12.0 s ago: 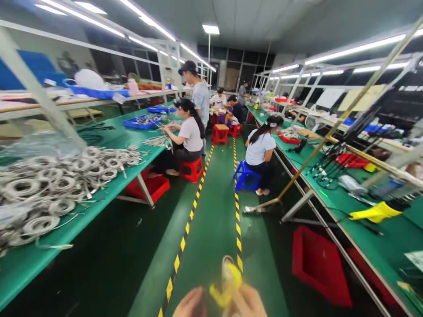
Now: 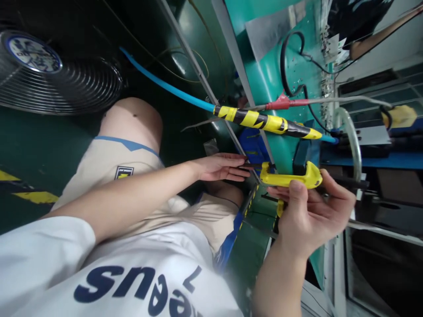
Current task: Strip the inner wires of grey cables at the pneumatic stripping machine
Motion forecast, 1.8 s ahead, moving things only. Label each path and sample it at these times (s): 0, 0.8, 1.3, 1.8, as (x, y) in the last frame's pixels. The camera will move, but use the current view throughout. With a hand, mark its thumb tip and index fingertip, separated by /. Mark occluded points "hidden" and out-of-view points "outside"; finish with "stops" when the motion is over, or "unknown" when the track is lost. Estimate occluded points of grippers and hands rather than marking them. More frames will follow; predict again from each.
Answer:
right hand: (294, 179)/(319, 177) (291, 178)/(316, 167) (291, 178)/(316, 168) (291, 179)/(318, 170)

